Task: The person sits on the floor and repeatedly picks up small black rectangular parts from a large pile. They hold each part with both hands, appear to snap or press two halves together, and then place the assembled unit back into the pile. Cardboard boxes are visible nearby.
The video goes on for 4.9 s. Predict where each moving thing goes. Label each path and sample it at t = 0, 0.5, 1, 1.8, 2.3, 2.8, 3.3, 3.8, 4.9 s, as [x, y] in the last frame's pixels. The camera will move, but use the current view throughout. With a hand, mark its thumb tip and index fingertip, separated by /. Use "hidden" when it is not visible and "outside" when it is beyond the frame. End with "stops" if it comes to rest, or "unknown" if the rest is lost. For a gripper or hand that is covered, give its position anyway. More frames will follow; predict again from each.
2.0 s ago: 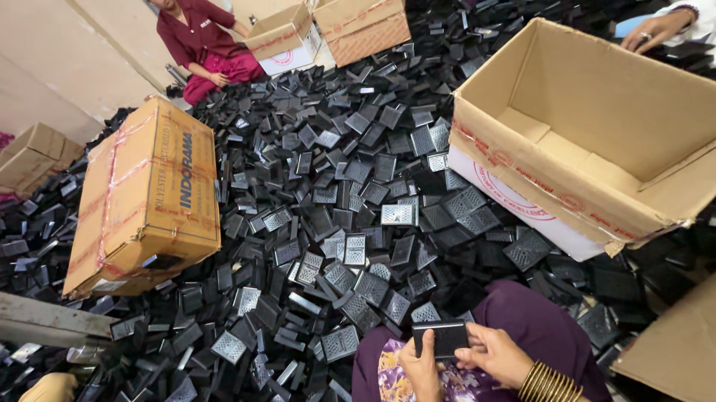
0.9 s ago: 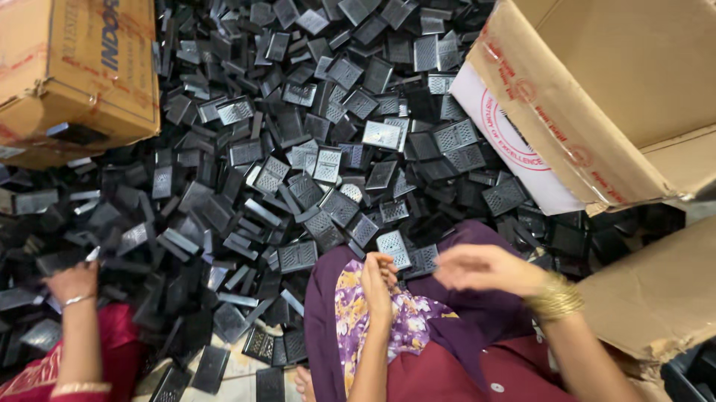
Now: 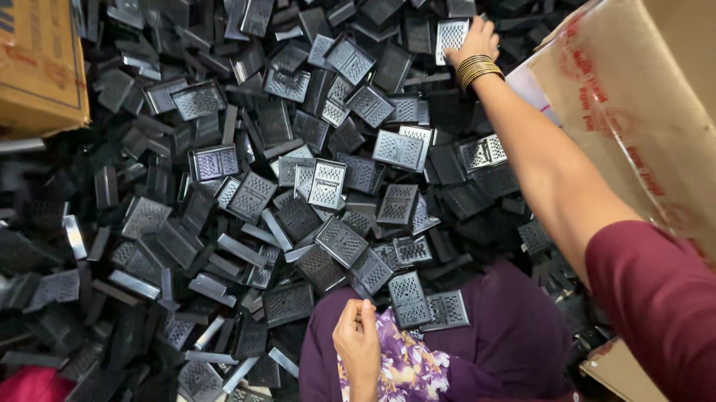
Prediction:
black plastic case half: [452, 39] [417, 139] [542, 301] [513, 313] [517, 362] outside outside outside outside
black perforated plastic case half: [341, 241] [341, 241] [342, 244] [357, 368] [339, 332] [415, 341] [420, 346] [421, 344] [409, 376]
left hand: [366, 302]/[368, 313] [387, 302]/[385, 314] [368, 286]/[360, 272] [352, 366]/[331, 359] [370, 371]/[332, 341] [423, 387]/[420, 337] [435, 387]/[435, 339] [438, 387]/[437, 339] [389, 383]/[386, 396]
right hand: [438, 46]/outside [421, 145]/[424, 133] [547, 294]/[549, 285] [490, 313]/[507, 302] [481, 350]/[492, 300] outside/[447, 349] outside/[447, 345] outside/[451, 344] outside

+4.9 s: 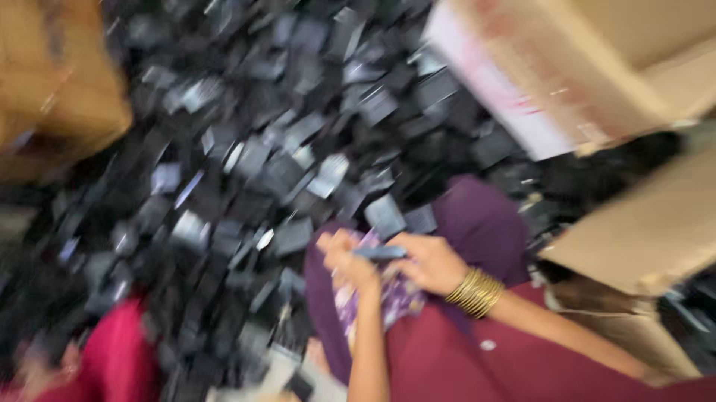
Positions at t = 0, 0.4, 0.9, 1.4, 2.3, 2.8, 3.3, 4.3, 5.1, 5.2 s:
black plastic case half: [380, 252] [367, 246] [375, 237] outside hidden hidden hidden hidden hidden hidden
black perforated plastic case half: [378, 255] [365, 247] [372, 238] outside hidden hidden hidden hidden hidden hidden
black plastic case half: hidden hidden hidden hidden hidden hidden hidden [395, 204] [385, 222] [385, 224]
black perforated plastic case half: [351, 193] [351, 193] [351, 193] [351, 193] [351, 193] [351, 193] [351, 193] [369, 228] [376, 226] [377, 228]
left hand: [345, 239]/[348, 252] [358, 236]/[343, 233] [351, 231]/[353, 230] [336, 228]/[359, 223] [340, 190]/[342, 203] [338, 178]/[337, 188] [344, 181]/[343, 192] [351, 235]/[354, 203] [361, 224]/[364, 200] [361, 225]/[364, 199]
right hand: [395, 265]/[388, 249] [382, 260]/[392, 247] [394, 246]/[400, 237] [583, 199]/[585, 200] [331, 88]/[324, 79] unknown

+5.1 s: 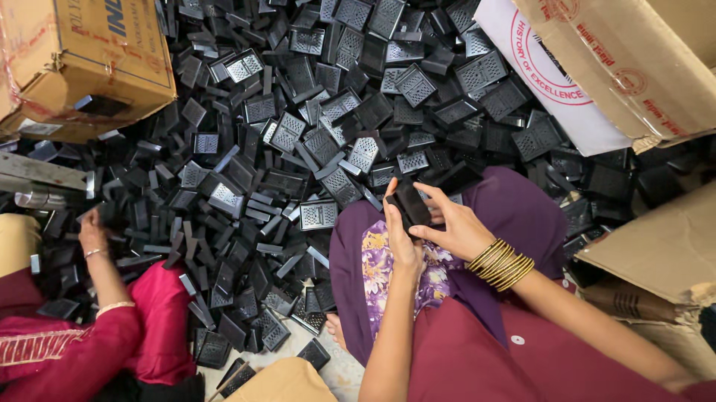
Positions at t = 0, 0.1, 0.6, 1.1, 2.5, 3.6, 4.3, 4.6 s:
black plastic case half: [413, 204] [413, 206] [413, 205] [413, 207] [436, 206] [432, 201] [436, 199] [458, 193]
black perforated plastic case half: [403, 209] [403, 211] [405, 209] [405, 211] [432, 207] [429, 202] [431, 201] [359, 191]
left hand: [389, 204]/[394, 181] [389, 204]/[393, 180] [392, 203]/[396, 180] [392, 202]/[398, 179] [418, 203]/[421, 180] [414, 198]/[421, 178] [412, 200]/[416, 181] [373, 189]/[345, 178]
right hand: [413, 232]/[419, 183] [414, 234]/[418, 182] [413, 234]/[417, 182] [415, 236]/[415, 185] [433, 236]/[433, 180] [432, 226]/[432, 176] [435, 227]/[444, 178] [459, 213]/[469, 179]

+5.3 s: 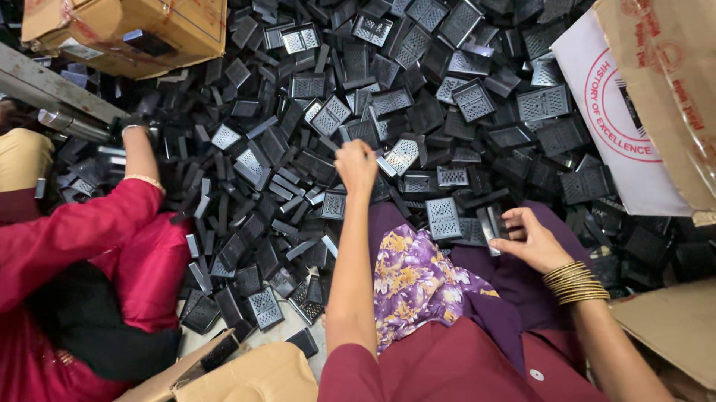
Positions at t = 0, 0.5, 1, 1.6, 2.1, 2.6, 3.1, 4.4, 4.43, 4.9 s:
black plastic case half: [491, 228] [491, 227] [497, 207] [453, 236] [455, 244] [443, 252] [424, 255] outside outside hidden
black perforated plastic case half: hidden [324, 164] [393, 220] [443, 236] [446, 243] [439, 255] [421, 256] outside outside hidden
left hand: [372, 149]/[366, 146] [326, 147]/[325, 145] [366, 204]/[386, 187] [423, 223]/[435, 199] [429, 229]/[440, 205] [408, 221]/[411, 220] [375, 226]/[401, 248] [406, 182]/[408, 188] [406, 181]/[409, 188] [413, 177]/[412, 184]
right hand: [494, 245]/[506, 220] [496, 242]/[503, 216] [485, 233]/[504, 189] [443, 266]/[456, 208] [444, 266]/[452, 211] [446, 269]/[456, 226] [442, 275]/[445, 255] [451, 176]/[444, 175] [453, 158]/[448, 157] [501, 12]/[500, 13]

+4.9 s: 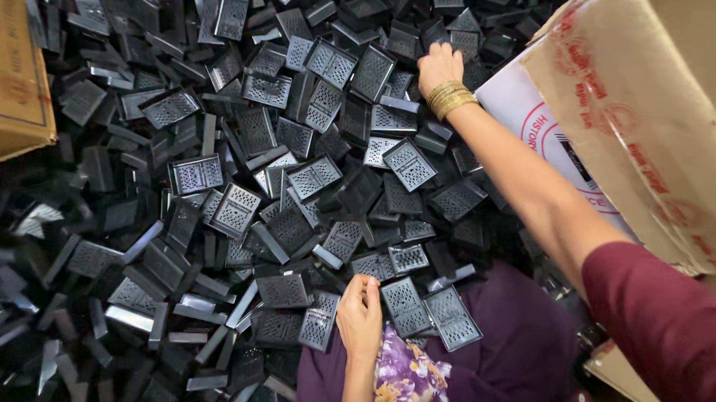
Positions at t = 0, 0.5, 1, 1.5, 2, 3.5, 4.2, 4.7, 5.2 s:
black plastic case half: [435, 36] [436, 39] [478, 218] [537, 295] [512, 328] [463, 378] [460, 376] [472, 386] [466, 387]
black perforated plastic case half: [405, 306] [405, 306] [405, 306] [404, 304] [373, 313] [425, 348] [422, 346] [432, 354] [428, 355]
left hand: [372, 280]/[371, 286] [377, 273]/[378, 283] [371, 280]/[371, 281] [437, 322]/[397, 294] [400, 347]/[364, 308] [427, 379]/[423, 325] [425, 375]/[421, 321] [444, 384]/[442, 327] [436, 383]/[433, 326]
right hand: [420, 62]/[418, 61] [428, 33]/[435, 29] [493, 213]/[481, 204] [527, 311]/[542, 298] [525, 359]/[528, 326] outside/[468, 355] outside/[467, 352] outside/[473, 349] outside/[459, 357]

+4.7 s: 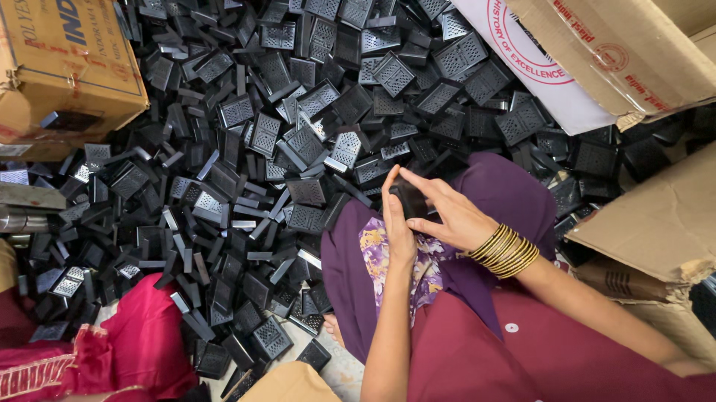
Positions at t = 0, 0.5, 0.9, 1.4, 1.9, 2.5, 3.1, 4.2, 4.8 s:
black plastic case half: [411, 199] [409, 203] [410, 204] [414, 198] [397, 223] [393, 225] [416, 204] [464, 213] hidden
black perforated plastic case half: [402, 201] [400, 204] [401, 205] [405, 200] [396, 226] [391, 228] [414, 208] [461, 216] hidden
left hand: [387, 195]/[396, 169] [384, 198]/[392, 170] [395, 199]/[390, 172] [391, 187]/[380, 169] [343, 212]/[377, 221] [344, 211]/[372, 225] [409, 196]/[408, 202] [374, 194]/[407, 192] [351, 166]/[362, 174]
right hand: [410, 225]/[406, 169] [408, 227]/[398, 178] [411, 226]/[399, 182] [417, 224]/[407, 172] [415, 238]/[407, 216] [414, 239]/[422, 226] [429, 208]/[438, 207] [486, 209]/[471, 212] [417, 216]/[406, 209]

